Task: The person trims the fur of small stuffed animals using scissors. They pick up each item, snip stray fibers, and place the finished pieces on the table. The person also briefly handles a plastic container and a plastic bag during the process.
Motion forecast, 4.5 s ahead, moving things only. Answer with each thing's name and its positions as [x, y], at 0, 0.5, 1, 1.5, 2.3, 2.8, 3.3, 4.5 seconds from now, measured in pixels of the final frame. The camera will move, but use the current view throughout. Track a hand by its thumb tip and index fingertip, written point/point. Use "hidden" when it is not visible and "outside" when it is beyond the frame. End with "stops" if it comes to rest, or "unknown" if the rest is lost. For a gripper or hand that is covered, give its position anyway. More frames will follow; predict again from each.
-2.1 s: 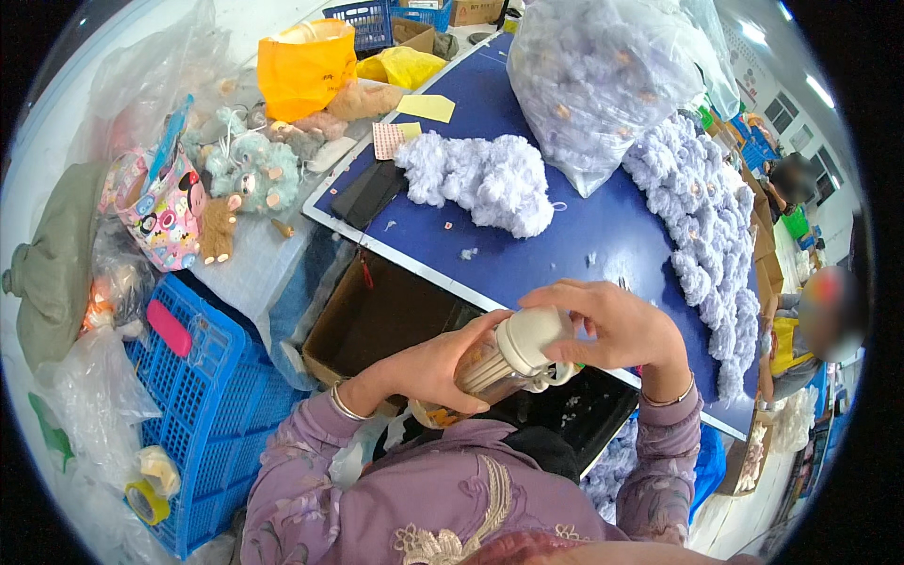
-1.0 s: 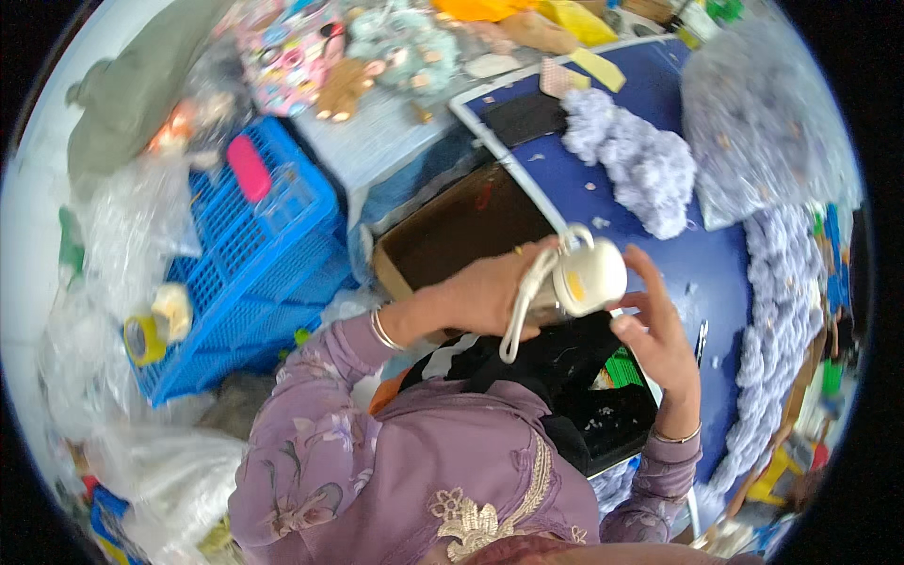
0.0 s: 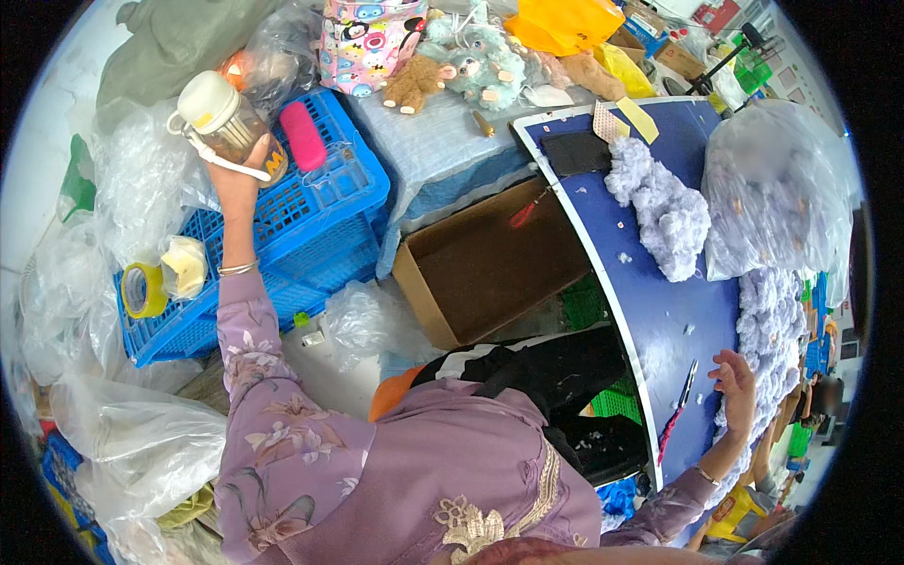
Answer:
clear bottle with cream lid: [230, 127] [246, 130] [482, 228] hidden hidden hidden hidden hidden
thread snips with red cord: [686, 388] [686, 388] [686, 374] [721, 372] [706, 366] [691, 370] stops
fluffy lavender plush doll: hidden hidden hidden hidden [725, 284] [731, 361] stops
fluffy lavender plush doll: hidden hidden hidden hidden hidden hidden [768, 248] [756, 391]
fluffy lavender plush doll: hidden [731, 399] [731, 399] [731, 399] [685, 387] [688, 438] [698, 442] [698, 442]
left hand: [268, 137]/[219, 120] [287, 165]/[252, 155] [664, 240]/[675, 229] [777, 282]/[778, 256] [751, 268]/[747, 257] [737, 355]/[731, 338] [765, 250]/[764, 215] [775, 367]/[774, 361]
right hand: [724, 363]/[721, 354] [698, 398]/[698, 400] [678, 373]/[685, 366] [710, 368]/[712, 365] [695, 364]/[697, 365] [681, 371]/[684, 363] stops

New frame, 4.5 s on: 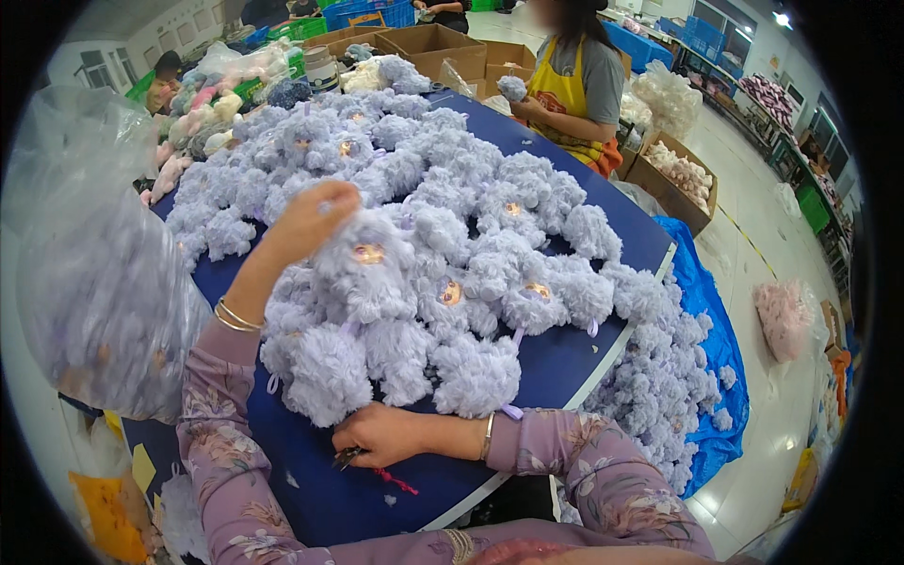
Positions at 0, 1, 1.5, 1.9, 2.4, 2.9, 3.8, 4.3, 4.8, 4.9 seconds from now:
thread snips with red cord: [347, 455] [339, 461] [335, 456] [352, 450] [361, 468] [368, 475] [344, 457] [348, 471] [402, 498] [430, 502]
fluffy lavender plush doll: hidden [189, 212] [270, 192] [464, 360] [473, 364] stops
fluffy lavender plush doll: [364, 268] [383, 269] stops
left hand: [331, 192]/[329, 184] [200, 225]/[188, 225] [244, 193]/[247, 174] [340, 195]/[331, 165] [219, 221]/[182, 217] [242, 206]/[221, 199] [223, 239]/[243, 231] [219, 319]/[234, 302] [237, 344]/[243, 332] [246, 347]/[249, 335]
right hand: [354, 462]/[355, 450] [340, 471]/[343, 460] [338, 465]/[336, 454] [353, 457]/[347, 450] [359, 470]/[351, 463] [364, 475]/[354, 469] [346, 465]/[350, 454] [355, 478]/[357, 465] [396, 493]/[393, 486] [418, 495]/[417, 489]

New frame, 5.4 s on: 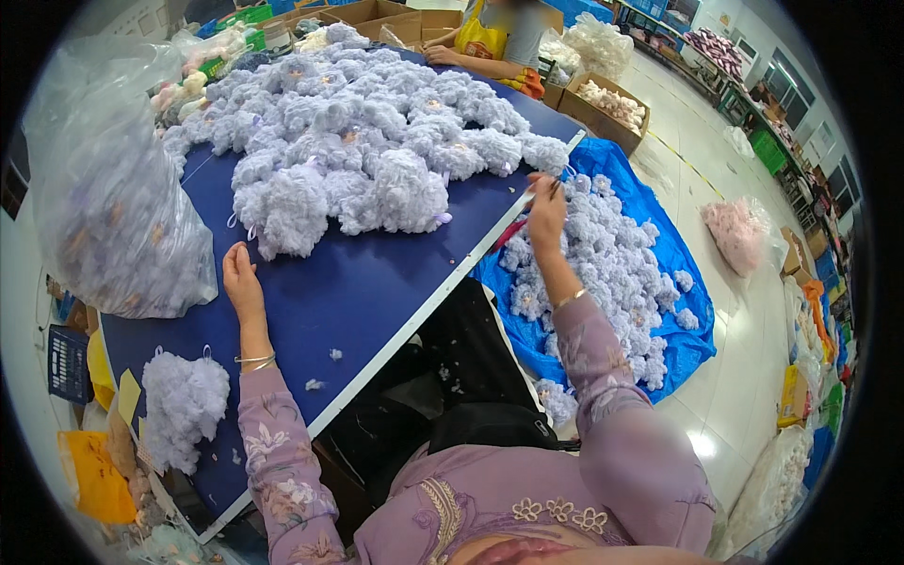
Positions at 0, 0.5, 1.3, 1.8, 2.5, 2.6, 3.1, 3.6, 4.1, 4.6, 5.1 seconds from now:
thread snips with red cord: [552, 189] [523, 133] [395, 272] [403, 266] [391, 265] hidden hidden hidden hidden hidden hidden
fluffy lavender plush doll: [290, 209] [290, 209] [290, 209] [306, 238] [351, 290] [357, 286] [346, 307] [342, 268] [328, 284] [315, 301] [301, 318]
fluffy lavender plush doll: [544, 153] [497, 121] hidden hidden hidden hidden hidden hidden hidden hidden hidden
left hand: [238, 248]/[242, 243] [240, 251]/[246, 246] [325, 253]/[288, 226] [318, 266]/[290, 248] [347, 322]/[343, 303] [350, 322]/[348, 305] [330, 311]/[313, 284] [358, 311]/[354, 290] [377, 291]/[372, 273] [352, 288]/[348, 271] [280, 322]/[286, 314]
right hand: [538, 179]/[526, 182] [515, 127]/[515, 116] [386, 264]/[386, 273] [385, 265]/[387, 276] [371, 297]/[377, 253] [366, 298]/[374, 252] [349, 323]/[348, 276] [321, 318]/[329, 278] [324, 310]/[327, 291] [326, 317]/[330, 298] [306, 334]/[297, 301]

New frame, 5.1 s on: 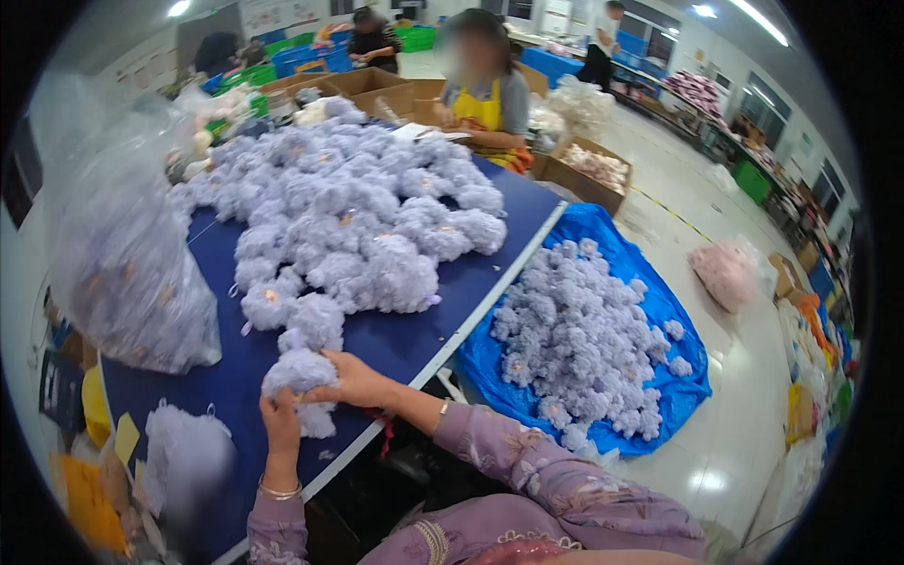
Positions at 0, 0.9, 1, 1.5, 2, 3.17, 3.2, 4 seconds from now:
thread snips with red cord: hidden hidden hidden hidden hidden [375, 368] [376, 366] [380, 336]
fluffy lavender plush doll: [302, 387] [308, 380] [310, 379] [301, 378] [302, 373] [345, 370] stops
left hand: [281, 390]/[286, 382] [275, 374]/[288, 367] [275, 375]/[290, 369] [284, 403]/[269, 383] [307, 389]/[301, 375] [353, 394]/[349, 378] [353, 394]/[349, 377] [310, 362]/[311, 359]
right hand: [307, 402]/[298, 371] [308, 393]/[298, 380] [308, 393]/[296, 380] [305, 399]/[294, 374] [310, 395]/[300, 373] [350, 355]/[338, 350] [353, 350]/[339, 347] [368, 350]/[372, 354]

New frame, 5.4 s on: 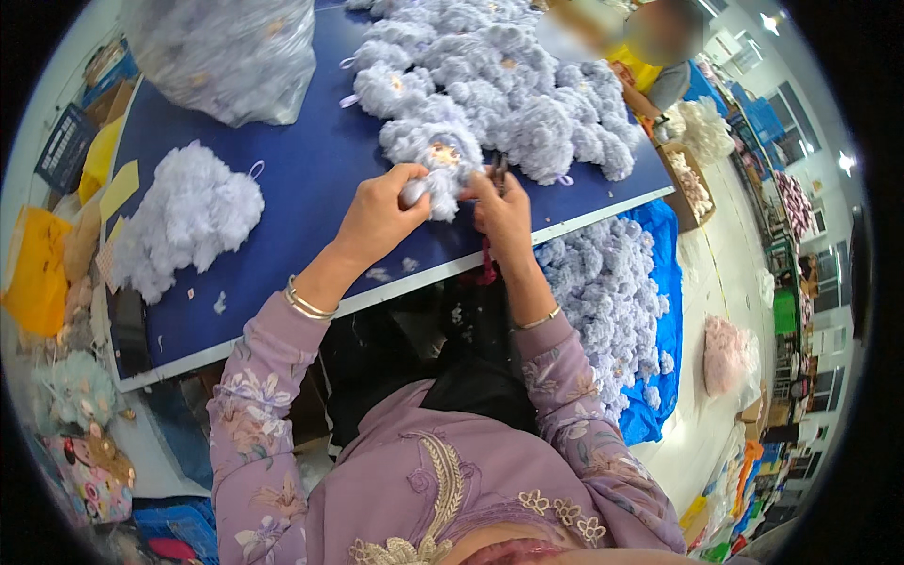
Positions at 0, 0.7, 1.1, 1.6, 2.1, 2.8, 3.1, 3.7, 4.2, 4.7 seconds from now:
thread snips with red cord: [499, 175] [489, 195] [504, 183] [577, 165] [559, 171] [519, 171] [510, 184] [520, 164] [509, 165] [526, 162]
fluffy lavender plush doll: [445, 169] [446, 190] [451, 197] [727, 264] hidden hidden hidden hidden hidden hidden
fluffy lavender plush doll: [541, 140] [541, 140] [541, 140] [544, 138] [510, 149] [455, 181] [461, 190] [463, 183] [453, 187] [464, 186]
left hand: [428, 197]/[425, 174] [434, 182]/[438, 197] [411, 164]/[421, 183] [400, 158]/[407, 178] [434, 179]/[435, 161] [455, 188]/[449, 161] [454, 182]/[459, 171] [470, 222]/[468, 199] [469, 230]/[468, 189] [473, 230]/[473, 189]
right hand: [473, 178]/[474, 183] [460, 203]/[455, 198] [488, 190]/[484, 204] [554, 159]/[579, 144] [530, 179]/[538, 155] [499, 163]/[493, 181] [479, 181]/[471, 170] [489, 174]/[471, 155] [478, 179]/[467, 177] [481, 185]/[473, 160]

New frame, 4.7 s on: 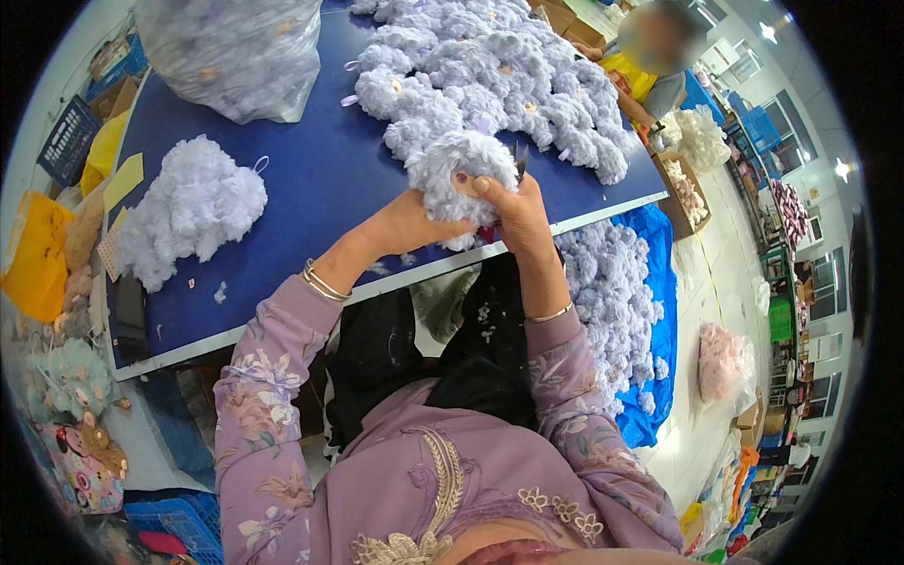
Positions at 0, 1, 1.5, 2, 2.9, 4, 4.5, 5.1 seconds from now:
thread snips with red cord: [520, 162] [566, 190] [511, 183] [486, 178] [465, 141] [441, 152] [428, 177] [428, 182]
fluffy lavender plush doll: [460, 184] [508, 191] [473, 161] [449, 163] [414, 173] [402, 192] [401, 202] [401, 200]
left hand: [468, 227]/[469, 189] [486, 233]/[487, 218] [483, 206]/[479, 161] [454, 174]/[470, 157] [382, 134]/[418, 132] [404, 174]/[387, 157] [394, 193]/[384, 169] [396, 188]/[387, 166]
right hand: [477, 183]/[470, 160] [530, 201]/[511, 166] [473, 191]/[499, 164] [450, 197]/[479, 162] [438, 148]/[452, 160] [415, 159]/[421, 183] [407, 181]/[411, 195] [405, 184]/[408, 198]

